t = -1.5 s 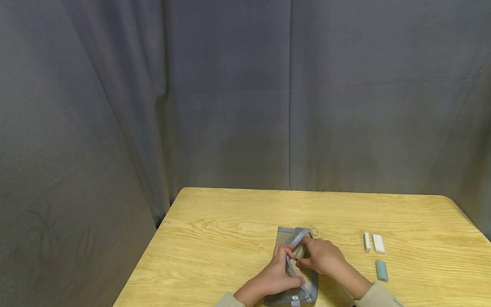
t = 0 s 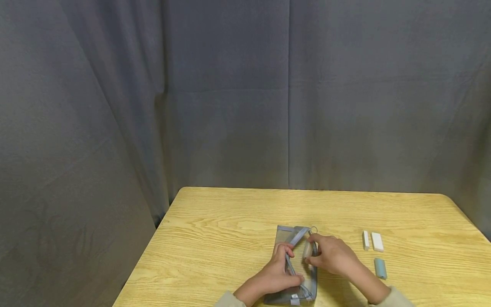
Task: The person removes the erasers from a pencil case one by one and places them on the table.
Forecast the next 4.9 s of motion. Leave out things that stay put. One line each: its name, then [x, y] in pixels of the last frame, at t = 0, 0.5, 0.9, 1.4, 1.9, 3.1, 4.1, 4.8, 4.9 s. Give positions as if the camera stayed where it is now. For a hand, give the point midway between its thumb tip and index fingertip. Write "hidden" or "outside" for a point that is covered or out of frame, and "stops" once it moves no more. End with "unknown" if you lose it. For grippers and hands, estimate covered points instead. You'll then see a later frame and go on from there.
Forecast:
gray-brown eraser: [308, 251] [314, 250] [322, 250] [329, 251] [339, 252] [379, 254] [394, 252] [395, 246] [394, 245]
right hand: [304, 246] [310, 246] [318, 246] [325, 247] [333, 248] [371, 247] [385, 246] [386, 240] [386, 239]

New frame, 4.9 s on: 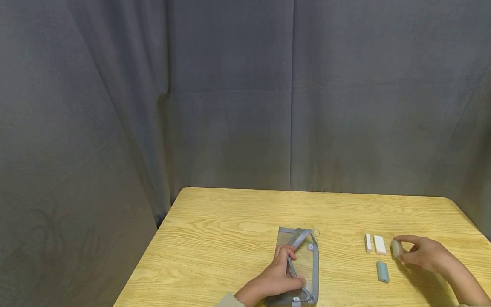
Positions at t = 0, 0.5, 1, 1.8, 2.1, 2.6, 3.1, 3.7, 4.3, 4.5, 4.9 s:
right hand: [388, 242] [388, 240] [388, 240] [387, 241] [386, 239] [378, 236] [371, 237] [362, 239] [350, 245] [344, 246] [335, 250]

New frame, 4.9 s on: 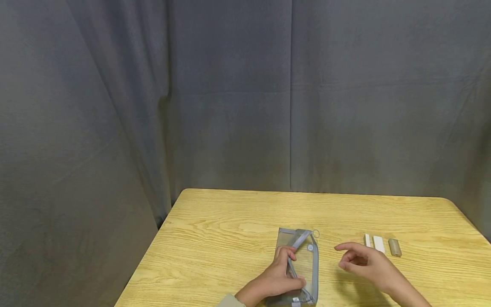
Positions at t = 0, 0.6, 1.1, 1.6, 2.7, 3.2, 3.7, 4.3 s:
right hand: [334, 250] [322, 257] [315, 261] [310, 269] [303, 278] stops

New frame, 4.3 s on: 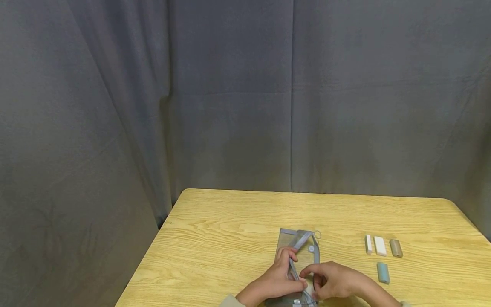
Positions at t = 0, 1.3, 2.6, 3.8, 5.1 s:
pink eraser: hidden [300, 270] [301, 270] [310, 264] [329, 255]
right hand: [304, 279] [306, 270] [299, 265] [313, 256] [329, 249]

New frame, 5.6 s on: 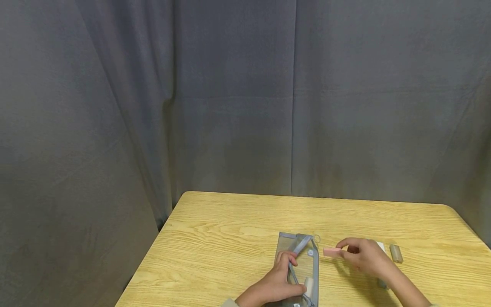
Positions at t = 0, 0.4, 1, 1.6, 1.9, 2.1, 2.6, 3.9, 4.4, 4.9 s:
pink eraser: [332, 252] [336, 245] [339, 237] stops
right hand: [332, 246] [336, 240] [338, 232] [338, 231] [339, 232] [339, 234] [340, 234] [328, 242] [322, 250] [318, 258]

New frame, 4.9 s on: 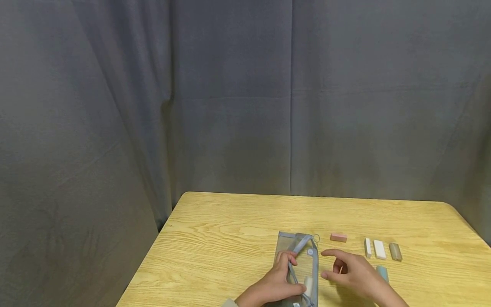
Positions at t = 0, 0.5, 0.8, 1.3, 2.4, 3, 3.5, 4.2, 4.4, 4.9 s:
off-white rounded eraser: [308, 285] [308, 285] [308, 285] [308, 285] [309, 285] [308, 285] [309, 284] [317, 273] [320, 272] [331, 270]
right hand: [317, 257] [314, 265] [312, 269] [308, 274] [305, 280] [304, 281] [305, 282] [312, 269] [315, 267] [326, 265]

